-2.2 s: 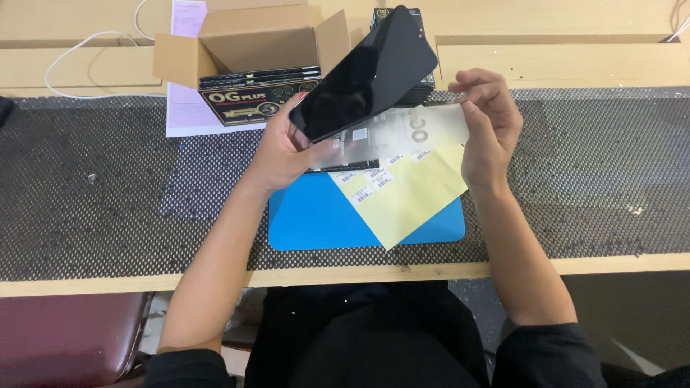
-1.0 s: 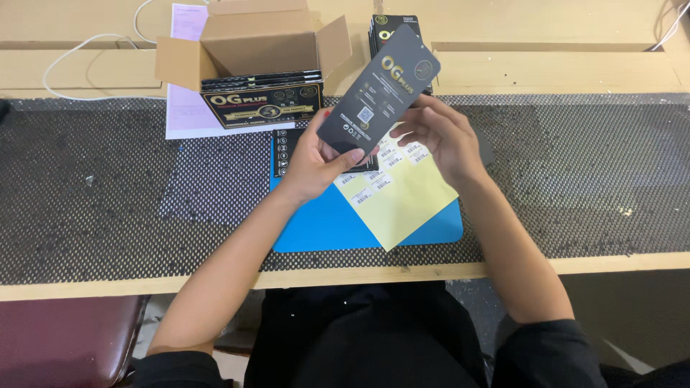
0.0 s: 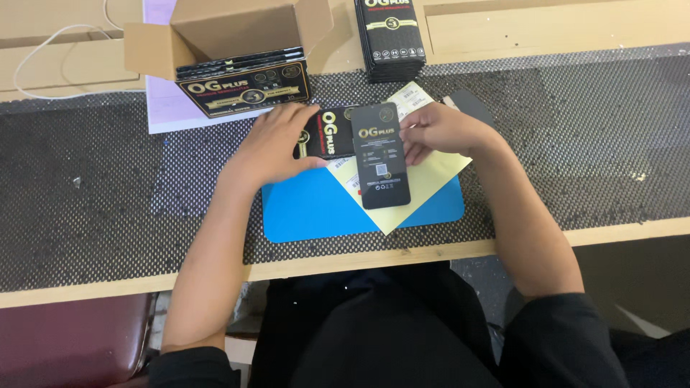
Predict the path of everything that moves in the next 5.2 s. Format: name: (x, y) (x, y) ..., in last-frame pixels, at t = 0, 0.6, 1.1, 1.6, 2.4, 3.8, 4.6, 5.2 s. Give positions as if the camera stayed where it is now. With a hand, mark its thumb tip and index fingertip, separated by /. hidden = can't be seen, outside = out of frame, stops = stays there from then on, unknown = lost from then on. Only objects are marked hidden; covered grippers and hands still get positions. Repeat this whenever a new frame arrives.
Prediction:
phone display panel with orange flex cable: (381, 155) (377, 167) (377, 169) (376, 171) (376, 171) (373, 170) (375, 170) (333, 137)
translucent OG Plus protective film: (381, 155) (377, 167) (377, 169) (376, 171) (376, 171) (373, 170) (375, 170) hidden
black OG Plus sleeve package: (313, 134) (257, 143) (263, 144) stops
black squeegee with beige edge: (470, 107) (468, 101) (475, 105) (387, 200) (386, 218) (356, 123) (417, 106) (430, 112)
left hand: (322, 163)/(318, 110) (342, 138)/(345, 109) (383, 124)/(374, 118) (386, 129)/(380, 123) (385, 127)/(379, 125) (345, 137)/(337, 140) (359, 146)/(345, 142) (328, 104)/(337, 129)
right hand: (404, 139)/(391, 146) (462, 120)/(474, 102) (472, 109)/(481, 97) (402, 231)/(383, 220) (399, 238)/(380, 222) (372, 127)/(364, 125) (377, 138)/(393, 134) (374, 124)/(369, 96)

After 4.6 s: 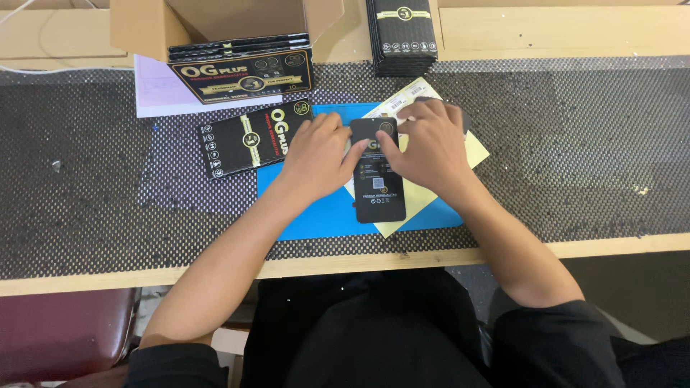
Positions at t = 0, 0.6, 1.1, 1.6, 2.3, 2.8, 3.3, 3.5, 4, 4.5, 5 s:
phone display panel with orange flex cable: (377, 170) (336, 135) (365, 62) (395, 45) (387, 48) (395, 47) (390, 50) (400, 50) (431, 36) (453, 21) (431, 31)
black squeegee with beige edge: (429, 108) (449, 121) stops
left hand: (363, 145)/(348, 138) (333, 99)/(341, 125) (371, 150)/(358, 95) (373, 139)/(388, 161) (385, 152)/(389, 149) (358, 138)/(377, 149) (386, 149)/(388, 135) (378, 141)/(390, 147) (395, 165)/(406, 142) (410, 195)/(412, 183) (402, 205)/(402, 182)
right hand: (382, 137)/(399, 133) (381, 123)/(377, 93) (384, 129)/(376, 121) (404, 108)/(396, 103) (395, 117)/(386, 105) (406, 110)/(392, 100) (399, 118)/(389, 106) (410, 110)/(401, 101) (447, 78)/(431, 87) (465, 56)/(447, 59) (443, 68)/(425, 72)

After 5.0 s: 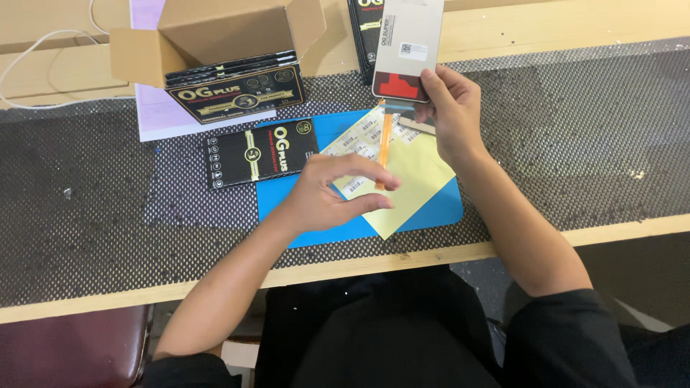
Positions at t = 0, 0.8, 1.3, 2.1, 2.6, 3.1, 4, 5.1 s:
phone display panel with orange flex cable: (410, 38) (311, 83) (306, 81) (321, 91) (324, 93) (340, 104) (359, 132) (393, 136)
yellow barcode label sheet: (397, 162) (397, 162) (397, 162) (381, 166) (376, 176) (379, 181) (385, 196) (385, 196)
small white barcode sticker: hidden hidden hidden hidden hidden hidden (410, 135) (391, 151)
left hand: (393, 205)/(391, 182) (297, 104)/(301, 91) (292, 107)/(298, 100) (305, 112)/(311, 104) (308, 112)/(318, 106) (329, 122)/(330, 115) (344, 136)/(350, 134) (384, 171)/(387, 145)
right hand: (425, 71)/(409, 76) (359, 144)/(354, 125) (357, 167)/(375, 119) (364, 163)/(364, 132) (374, 153)/(371, 142) (376, 152)/(374, 147) (416, 124)/(422, 126) (389, 149)/(391, 137)

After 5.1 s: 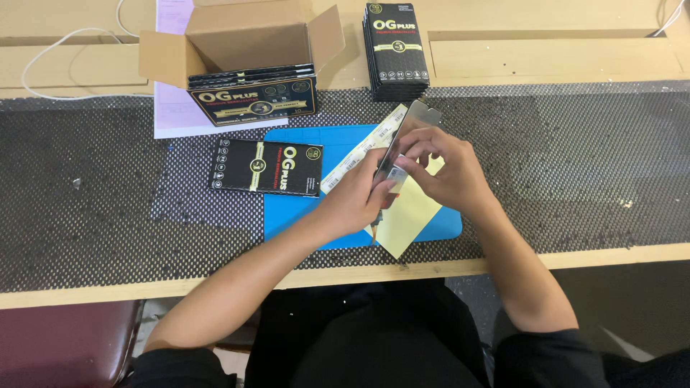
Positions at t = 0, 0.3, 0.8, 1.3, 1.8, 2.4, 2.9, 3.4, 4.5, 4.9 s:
phone display panel with orange flex cable: (403, 151) (402, 148) (394, 135) (395, 134) (400, 137) (399, 135) (400, 141) (405, 118) (393, 110) (373, 117)
black OG Plus sleeve package: (266, 167) (266, 167) (266, 167) (266, 167) (266, 167) (266, 167) (266, 167) (270, 168) (331, 156) (330, 153)
small white barcode sticker: (400, 165) (397, 162) (435, 134) (411, 149) (410, 160) (401, 145) (402, 148) (408, 116) hidden hidden
left hand: (393, 183)/(396, 159) (390, 180)/(394, 157) (384, 167)/(382, 145) (379, 163)/(383, 144) (387, 168)/(391, 146) (387, 167)/(385, 148) (385, 169)/(384, 144) (308, 209)/(309, 133) (382, 168)/(352, 104) (379, 156)/(344, 101)
right hand: (398, 163)/(401, 152) (395, 158)/(410, 141) (416, 140)/(439, 118) (405, 158)/(401, 136) (412, 160)/(416, 130) (412, 137)/(438, 104) (391, 152)/(410, 117) (419, 116)/(444, 60) (406, 122)/(428, 96) (380, 146)/(378, 109)

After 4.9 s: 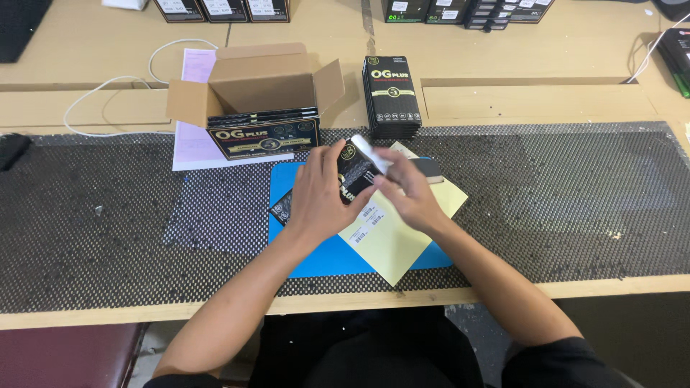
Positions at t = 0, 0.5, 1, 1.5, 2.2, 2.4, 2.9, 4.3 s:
black OG Plus sleeve package: (329, 185) (333, 202) (283, 88) (279, 115) (265, 111) stops
black OG Plus sleeve package: (391, 92) (391, 92) (391, 92) (391, 92) (409, 116) (384, 135) (325, 171) (307, 163)
left hand: (374, 188)/(343, 140) (348, 204)/(351, 144) (236, 103)/(257, 71) (290, 115)/(283, 97) (347, 181)/(344, 179) (335, 156)/(336, 138) (302, 142)/(318, 129) (332, 199)/(335, 142)
right hand: (375, 179)/(374, 147) (374, 188)/(370, 163) (400, 169)/(395, 141) (380, 177)/(374, 164) (413, 151)/(400, 125) (397, 171)/(377, 154) (372, 188)/(379, 147) (483, 120)/(468, 123)

